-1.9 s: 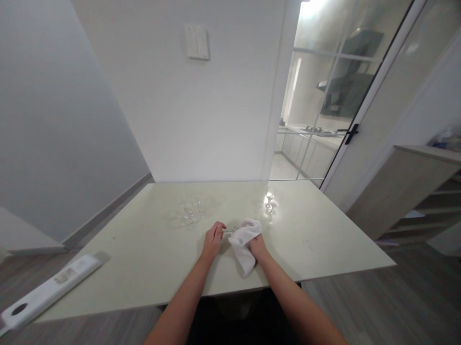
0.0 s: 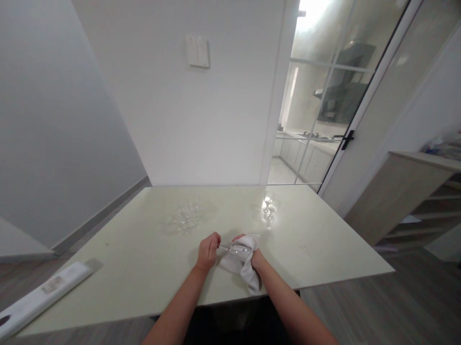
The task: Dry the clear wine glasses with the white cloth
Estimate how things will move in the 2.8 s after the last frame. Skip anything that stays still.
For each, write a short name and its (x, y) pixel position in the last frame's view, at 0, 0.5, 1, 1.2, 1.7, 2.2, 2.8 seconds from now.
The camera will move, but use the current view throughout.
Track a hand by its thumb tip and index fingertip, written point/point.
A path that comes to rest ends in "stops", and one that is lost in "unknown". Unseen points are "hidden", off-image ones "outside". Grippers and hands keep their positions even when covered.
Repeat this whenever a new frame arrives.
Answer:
clear wine glass: (235, 249) (236, 248) (239, 233) (250, 237) (238, 240) (240, 234) (237, 234)
left hand: (217, 237)/(220, 247) (215, 235)/(219, 244) (223, 235)/(223, 240) (240, 254)/(243, 247) (232, 240)/(231, 235) (235, 237)/(233, 226) (231, 235)/(233, 228)
right hand: (238, 251)/(236, 244) (236, 254)/(234, 248) (237, 245)/(235, 239) (239, 240)/(235, 238) (232, 252)/(225, 246) (231, 253)/(226, 249) (232, 247)/(230, 243)

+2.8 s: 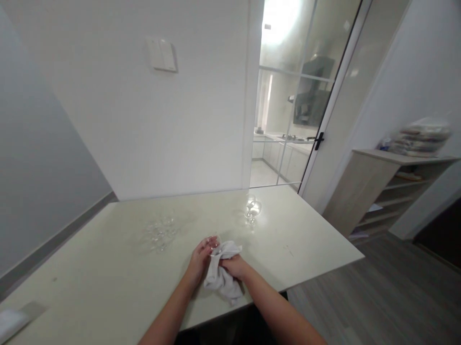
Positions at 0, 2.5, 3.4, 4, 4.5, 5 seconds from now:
clear wine glass: (218, 245) (253, 229) stops
clear wine glass: (156, 240) (156, 240) (156, 240) (158, 239) (157, 245) (212, 250)
left hand: (212, 247)/(214, 239) (266, 248)/(259, 238) (172, 241)/(149, 240) (168, 239)/(150, 240) (170, 241)/(160, 238) (209, 262)/(212, 246)

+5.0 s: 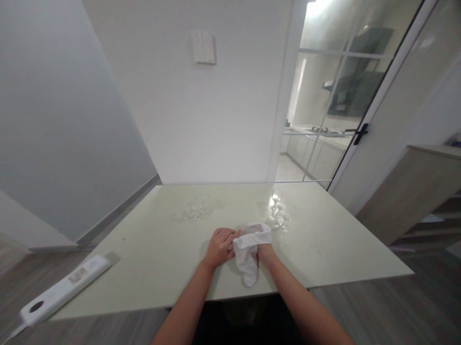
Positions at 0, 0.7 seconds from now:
left hand: (237, 245)/(240, 231) (228, 233)/(231, 236)

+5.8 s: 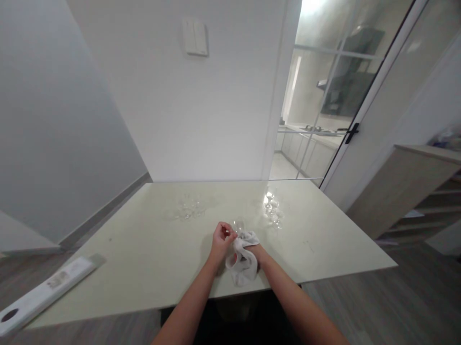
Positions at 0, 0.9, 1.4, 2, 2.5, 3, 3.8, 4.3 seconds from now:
clear wine glass: (237, 232) (235, 231) (235, 230) (236, 230) (234, 227) (234, 228) (227, 209) (254, 198)
left hand: (237, 233)/(230, 230) (238, 233)/(236, 223) (238, 232)/(236, 223) (237, 231)/(238, 224) (229, 225)/(233, 219) (238, 234)/(230, 216) (236, 213)/(224, 199) (264, 199)/(255, 189)
right hand: (234, 249)/(237, 249) (234, 249)/(233, 250) (233, 248)/(232, 248) (234, 245)/(234, 245) (238, 236)/(236, 236) (242, 233)/(239, 230) (236, 242)/(233, 243) (237, 241)/(232, 239)

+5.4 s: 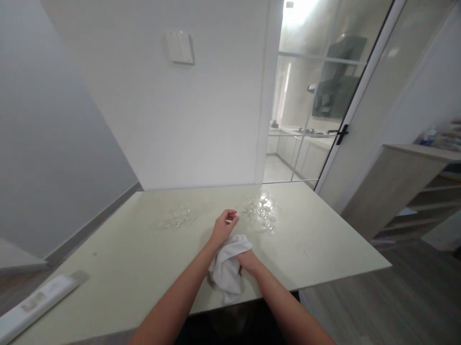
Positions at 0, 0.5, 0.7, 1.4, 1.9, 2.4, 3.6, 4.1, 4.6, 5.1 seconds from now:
white cloth: (228, 265) (228, 261) (229, 263) (229, 257) (239, 252) (238, 245) (233, 255) stops
clear wine glass: (189, 213) (189, 213) (189, 215) (212, 225) (232, 230) (228, 237) (228, 243) stops
left hand: (238, 216)/(235, 211) (199, 221)/(184, 218) (200, 219)/(185, 216) (219, 233)/(214, 219) (221, 237)/(219, 222) (212, 228)/(215, 239) (220, 235)/(220, 241) stops
right hand: (228, 248)/(226, 249) (231, 249)/(229, 240) (230, 249)/(228, 242) (232, 245)/(231, 237) (245, 237)/(248, 229) (250, 233)/(241, 230) (236, 244)/(235, 239) (239, 241)/(237, 235) (232, 251)/(234, 241) (240, 244)/(236, 239)

